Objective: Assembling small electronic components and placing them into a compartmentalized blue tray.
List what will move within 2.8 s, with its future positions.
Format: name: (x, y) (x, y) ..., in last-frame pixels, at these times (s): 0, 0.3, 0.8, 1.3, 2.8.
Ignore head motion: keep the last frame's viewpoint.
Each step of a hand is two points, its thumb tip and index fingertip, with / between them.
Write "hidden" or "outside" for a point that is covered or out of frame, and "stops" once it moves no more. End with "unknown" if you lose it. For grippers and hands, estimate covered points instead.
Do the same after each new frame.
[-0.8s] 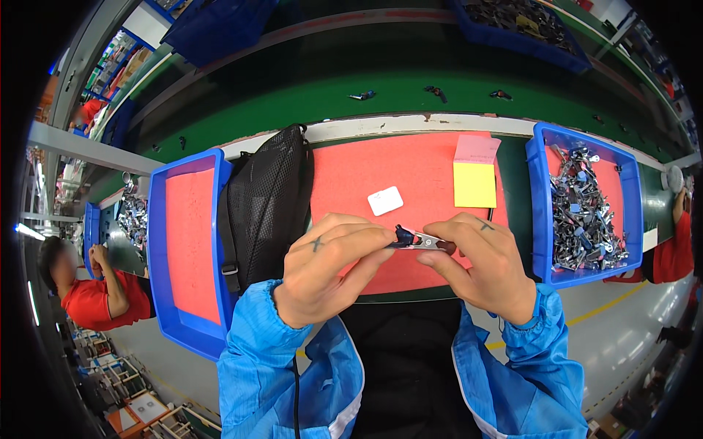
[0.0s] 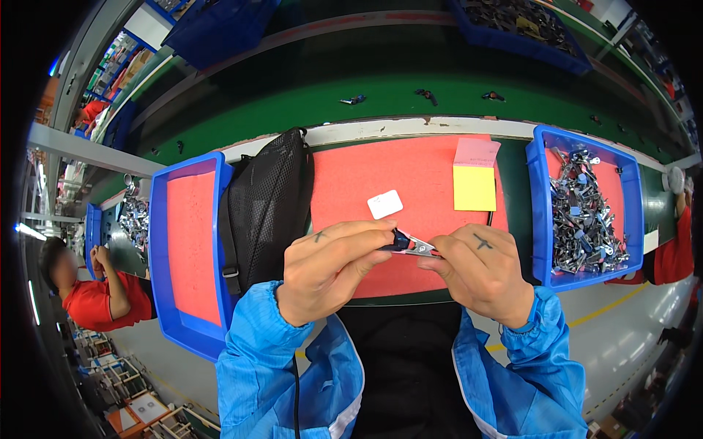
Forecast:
small metal clip with dark plastic tip: (413, 245) (413, 244) (425, 253) (384, 245) (323, 278)
left hand: (383, 254)/(386, 237) (383, 252)/(388, 237) (400, 263)/(401, 244) (370, 281)/(352, 243) (215, 320)/(201, 295)
right hand: (425, 264)/(437, 248) (423, 264)/(434, 244) (414, 263)/(416, 239) (364, 263)/(373, 231) (311, 273)/(312, 271)

